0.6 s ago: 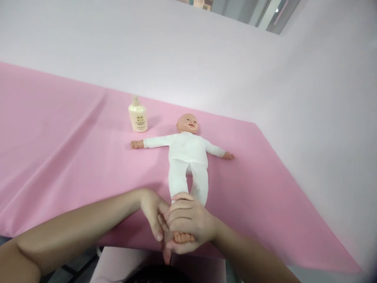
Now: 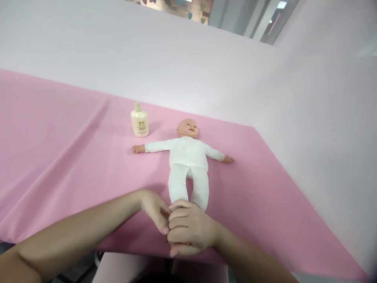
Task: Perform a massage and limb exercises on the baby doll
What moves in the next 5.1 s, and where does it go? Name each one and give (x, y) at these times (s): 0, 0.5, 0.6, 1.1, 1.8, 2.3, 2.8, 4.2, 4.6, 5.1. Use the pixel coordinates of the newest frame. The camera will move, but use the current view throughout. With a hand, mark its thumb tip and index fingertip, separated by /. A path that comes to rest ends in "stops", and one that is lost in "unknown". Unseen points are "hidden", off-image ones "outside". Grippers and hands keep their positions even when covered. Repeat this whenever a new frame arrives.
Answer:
left hand: (163, 241)/(174, 241) (160, 229)/(166, 232) (154, 231)/(162, 242) (172, 192)/(186, 209) (182, 177)/(190, 200) (181, 176)/(191, 200) (181, 176)/(195, 199) (182, 185)/(195, 192) (184, 183)/(197, 191) (185, 182)/(192, 195)
right hand: (163, 262)/(171, 240) (159, 254)/(162, 244) (160, 257)/(159, 241) (186, 220)/(178, 213) (180, 204)/(192, 206) (181, 206)/(191, 206) (189, 198)/(193, 206) (192, 234)/(184, 202) (175, 222)/(176, 209) (182, 219)/(177, 208)

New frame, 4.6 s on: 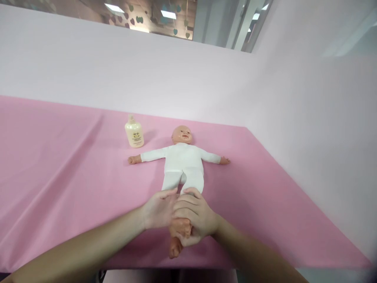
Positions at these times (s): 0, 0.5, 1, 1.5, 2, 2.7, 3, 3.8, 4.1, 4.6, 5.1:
left hand: (180, 189)/(193, 196) (180, 188)/(188, 201) (181, 189)/(188, 200) (181, 189)/(194, 196) (181, 190)/(192, 200) (182, 191)/(195, 199) (181, 191)/(190, 201) (178, 191)/(187, 201) (178, 191)/(185, 206) (178, 192)/(185, 204) (179, 193)/(191, 203)
right hand: (174, 230)/(174, 217) (179, 226)/(174, 215) (180, 232)/(167, 217) (174, 226)/(169, 224) (171, 228)/(168, 210) (177, 226)/(177, 225) (178, 229)/(178, 229) (180, 212)/(178, 212) (175, 226)/(183, 214) (190, 237)/(181, 219) (183, 231)/(174, 205)

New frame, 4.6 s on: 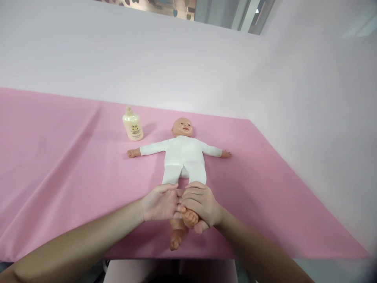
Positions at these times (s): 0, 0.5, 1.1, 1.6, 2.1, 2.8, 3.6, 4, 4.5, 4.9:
left hand: (178, 184)/(185, 196) (179, 186)/(192, 195) (178, 185)/(187, 197) (178, 185)/(184, 194) (180, 186)/(190, 195) (179, 185)/(188, 194) (179, 184)/(186, 195) (179, 184)/(183, 195) (180, 185)/(188, 195) (179, 190)/(192, 207)
right hand: (190, 229)/(182, 211) (184, 222)/(174, 197) (181, 205)/(181, 205) (179, 234)/(179, 215) (172, 232)/(169, 200) (180, 205)/(181, 207) (183, 224)/(182, 220) (180, 224)/(181, 226) (180, 217)/(179, 214) (183, 219)/(180, 215)

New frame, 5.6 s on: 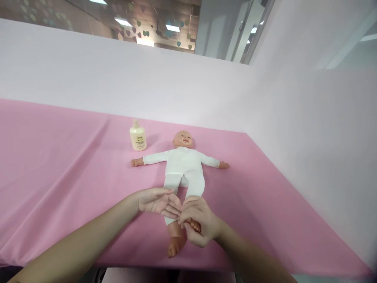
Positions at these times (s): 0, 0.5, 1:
left hand: (174, 189)/(182, 206) (170, 175)/(180, 185) (169, 178)/(179, 185)
right hand: (187, 224)/(182, 224) (184, 237)/(177, 242) (181, 241)/(172, 257)

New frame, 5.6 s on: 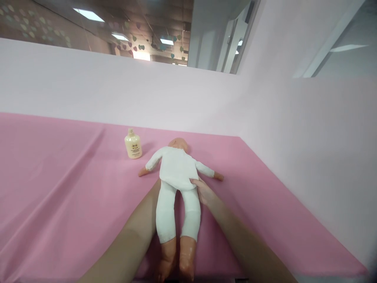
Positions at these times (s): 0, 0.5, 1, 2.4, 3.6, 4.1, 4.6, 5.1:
right hand: (189, 178)/(186, 168) (189, 177)/(191, 167) (187, 180)/(190, 166) (183, 181)/(178, 178) (182, 166)/(190, 159) (173, 175)/(178, 164) (177, 163)/(180, 154) (185, 162)/(191, 157)

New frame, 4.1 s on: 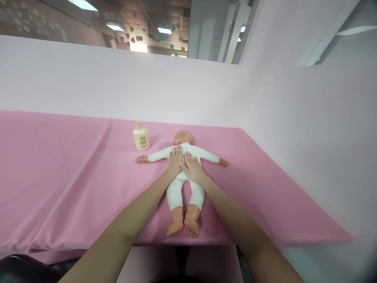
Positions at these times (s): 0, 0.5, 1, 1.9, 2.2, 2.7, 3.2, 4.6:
left hand: (183, 156)/(181, 147) (185, 157)/(185, 147) (174, 154)/(170, 148) (180, 158)/(180, 149) (180, 157)/(181, 150) (186, 160)/(181, 151) (189, 165)/(191, 152) (184, 158)/(182, 148)
right hand: (181, 163)/(185, 153) (184, 153)/(186, 145) (191, 152)/(195, 148) (191, 151)/(191, 146) (179, 161)/(180, 151) (189, 166)/(190, 157) (181, 156)/(176, 151) (187, 161)/(185, 151)

